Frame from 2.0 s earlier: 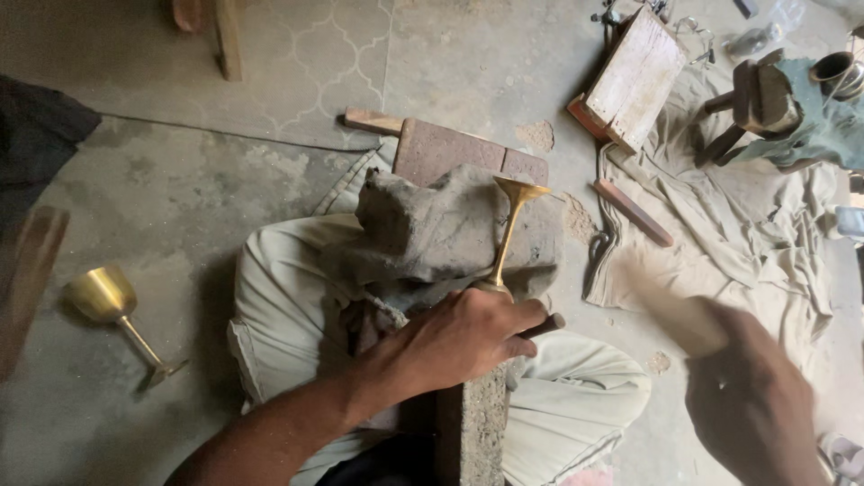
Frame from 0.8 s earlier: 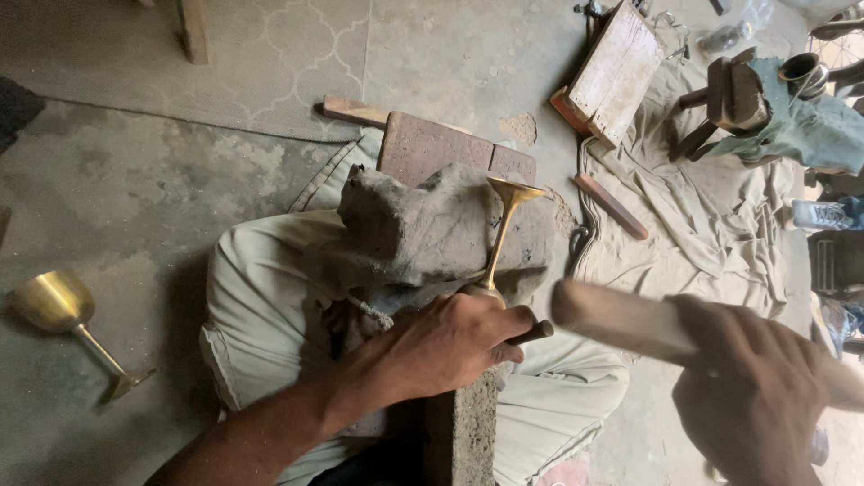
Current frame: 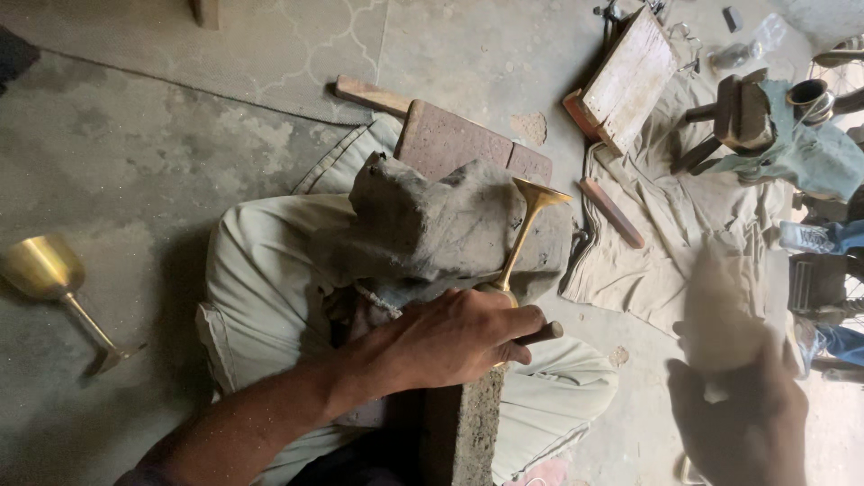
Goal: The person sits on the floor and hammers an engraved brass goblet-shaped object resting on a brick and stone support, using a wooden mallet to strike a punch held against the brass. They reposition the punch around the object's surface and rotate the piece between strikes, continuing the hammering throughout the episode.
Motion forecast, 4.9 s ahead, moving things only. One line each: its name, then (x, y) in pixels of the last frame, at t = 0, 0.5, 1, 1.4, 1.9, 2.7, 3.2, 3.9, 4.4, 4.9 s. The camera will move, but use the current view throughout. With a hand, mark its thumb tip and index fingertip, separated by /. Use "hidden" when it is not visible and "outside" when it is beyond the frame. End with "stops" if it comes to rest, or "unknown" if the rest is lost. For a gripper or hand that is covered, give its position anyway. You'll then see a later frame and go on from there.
wooden mallet stick: (725, 328) (695, 342) (770, 325) (776, 333) (723, 334) (765, 325) (661, 349) (642, 356) (615, 336) (545, 339)
metal punch: (537, 335) (541, 328) (545, 328) (551, 331) (554, 336) (535, 346) hidden hidden hidden (406, 338)
left hand: (526, 367)/(527, 331) (534, 359)/(533, 323) (540, 361)/(541, 323) (547, 359)/(549, 326) (555, 367)/(564, 331) (531, 378)/(531, 341) (502, 383)/(514, 350) (483, 373)/(489, 349) (478, 372)/(480, 344) (415, 356)/(415, 327)
right hand: (691, 366)/(701, 318) (715, 356)/(735, 302) (725, 363)/(761, 304) (731, 362)/(772, 291) (745, 356)/(740, 298) (729, 359)/(722, 305) (676, 351)/(674, 313) (657, 350)/(630, 314) (638, 351)/(627, 309) (519, 389)/(531, 332)

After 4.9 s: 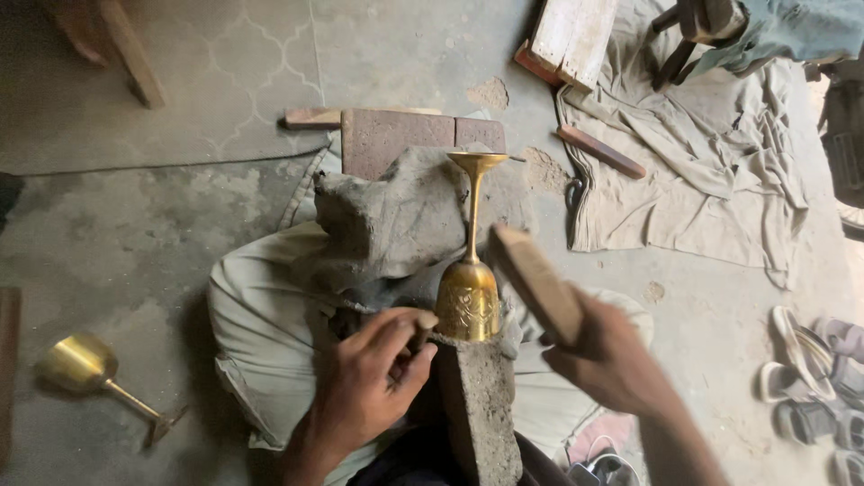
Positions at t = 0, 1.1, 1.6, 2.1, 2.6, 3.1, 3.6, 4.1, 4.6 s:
wooden mallet stick: (553, 300) (548, 297) (579, 219) (569, 179) (579, 176) (580, 175) (574, 180) (575, 183) (579, 209)
metal punch: (417, 337) (400, 243) (459, 219) (459, 218) (464, 222) (468, 222) (470, 224) stops
left hand: (430, 351)/(423, 324) (429, 261)/(405, 247) (467, 251)/(449, 219) (461, 252)/(448, 220) (470, 255)/(458, 222) (470, 256)/(455, 224) (472, 259)/(462, 220) (473, 261)/(460, 224) (475, 263)/(465, 226)
right hand: (542, 353)/(539, 297) (520, 296)/(537, 272) (559, 255)/(583, 212) (579, 219)/(565, 175) (580, 213)/(571, 175) (579, 214)/(569, 174) (578, 222)/(562, 181) (577, 211)/(559, 179) (578, 217)/(565, 185)

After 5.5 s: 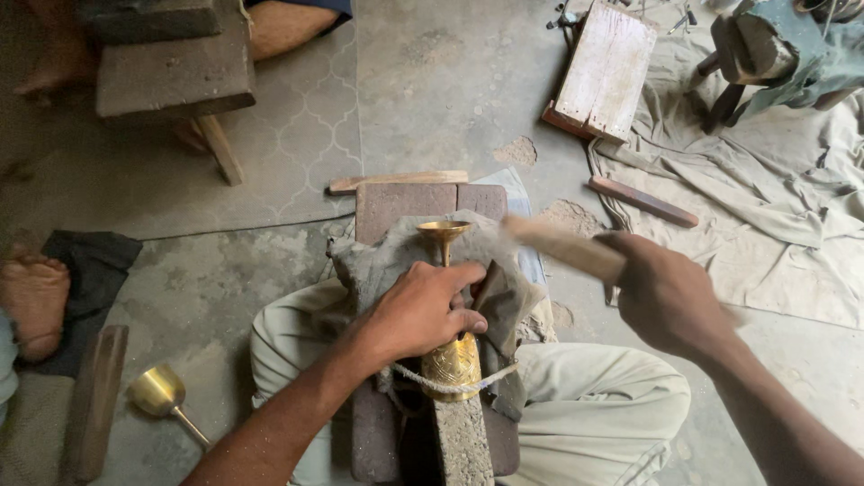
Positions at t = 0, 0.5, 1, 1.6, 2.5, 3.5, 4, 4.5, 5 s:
wooden mallet stick: (612, 266) (618, 249) (614, 239) (621, 257) (658, 254) (656, 283) (648, 303) (669, 357) (546, 465)
metal punch: (482, 290) (481, 290) (480, 292) (484, 298) (497, 313) (521, 330) (522, 332) (502, 325) (434, 329)
left hand: (486, 324)/(481, 282) (483, 324)/(472, 291) (481, 325)/(472, 300) (485, 333)/(476, 302) (494, 350)/(484, 312) (513, 371)/(503, 330) (513, 376)/(503, 333) (509, 349)/(503, 320) (444, 355)/(434, 327)
right hand: (611, 286)/(598, 245) (614, 287)/(605, 248) (617, 288)/(603, 249) (625, 294)/(617, 247) (651, 303)/(648, 256) (686, 318)/(674, 278) (694, 329)/(696, 279) (717, 367)/(713, 337) (563, 401)/(581, 377)

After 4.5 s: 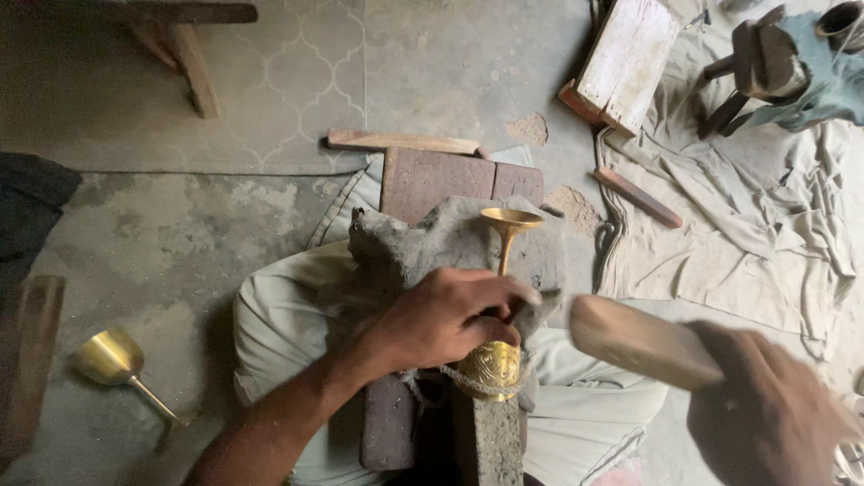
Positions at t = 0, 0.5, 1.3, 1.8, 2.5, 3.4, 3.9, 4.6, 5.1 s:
wooden mallet stick: (675, 355) (526, 439) (526, 439) (522, 420) (602, 260) (620, 255) (617, 269) (644, 258) (651, 273)
metal punch: (520, 311) (437, 305) (385, 287) (464, 250) (465, 269) (487, 276) (502, 278) (516, 279) (527, 284)
left hand: (527, 336)/(520, 305) (444, 332)/(437, 302) (404, 312)/(391, 286) (477, 278)/(461, 251) (469, 297)/(455, 265) (490, 309)/(477, 275) (502, 310)/(489, 276) (514, 313)/(501, 283) (527, 319)/(516, 286)
right hand: (704, 364)/(707, 337) (543, 379)/(560, 357) (533, 334)/(536, 312) (510, 443)/(518, 429) (587, 275)/(568, 244) (610, 293)/(598, 242) (619, 300)/(606, 261) (651, 288)/(633, 247) (649, 302)/(639, 253)

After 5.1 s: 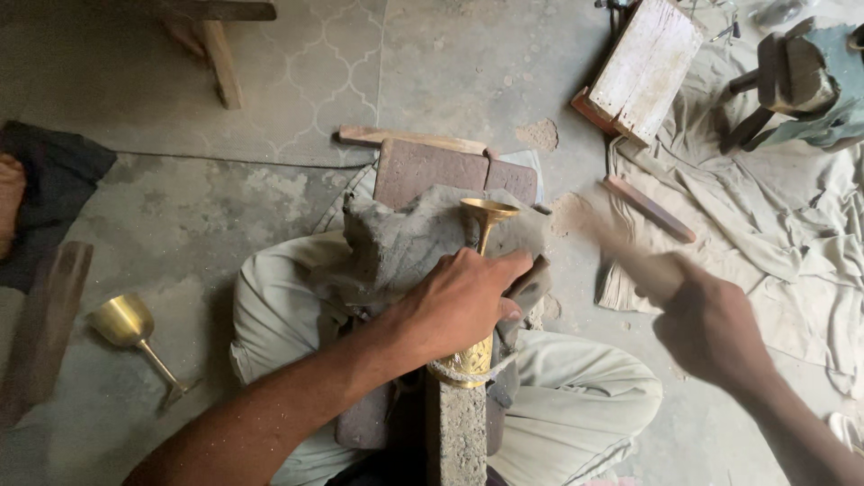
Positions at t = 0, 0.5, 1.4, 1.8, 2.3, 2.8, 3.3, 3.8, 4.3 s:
wooden mallet stick: (657, 277) (681, 268) (687, 287) (700, 284) (709, 294) (745, 256) (692, 311) (745, 299) (756, 272)
metal punch: (527, 279) (534, 280) (545, 288) (547, 291) (548, 298) (546, 301) (547, 307) (548, 309) (546, 314)
left hand: (523, 315)/(515, 282) (532, 316)/(524, 286) (540, 323)/(528, 294) (543, 332)/(528, 296) (542, 340)/(534, 304) (536, 347)/(525, 304) (536, 352)/(529, 312) (535, 355)/(526, 315) (531, 357)/(520, 319)
right hand: (659, 310)/(651, 260) (683, 319)/(677, 261) (701, 330)/(696, 286) (703, 330)/(697, 281) (724, 327)/(710, 291) (707, 340)/(705, 289) (720, 350)/(728, 302) (729, 343)/(732, 298) (718, 344)/(723, 301)

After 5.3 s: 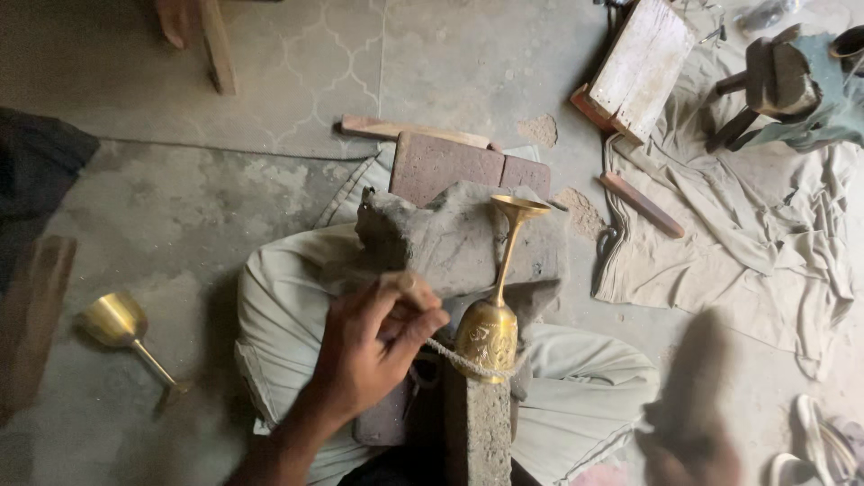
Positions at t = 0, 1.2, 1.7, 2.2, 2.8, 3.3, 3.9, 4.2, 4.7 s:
wooden mallet stick: (695, 392) (502, 415) (570, 372) (598, 231) (615, 256) (621, 235) (623, 244) (628, 240) (650, 236)
metal punch: (408, 300) (412, 259) (486, 242) (491, 241) (497, 248) (495, 248) (506, 250) (512, 251) (521, 253)
left hand: (445, 321)/(437, 308) (429, 282)/(416, 259) (493, 270)/(479, 242) (494, 272)/(482, 242) (496, 278)/(485, 247) (498, 277)/(483, 249) (507, 279)/(493, 250) (513, 283)/(503, 251) (520, 286)/(506, 254)
right hand: (641, 429)/(666, 396) (502, 375)/(519, 363) (541, 392)/(573, 364) (606, 264)/(597, 217) (613, 267)/(593, 233) (613, 265)/(609, 234) (635, 278)/(628, 229) (642, 285)/(643, 216) (641, 280)/(638, 220)

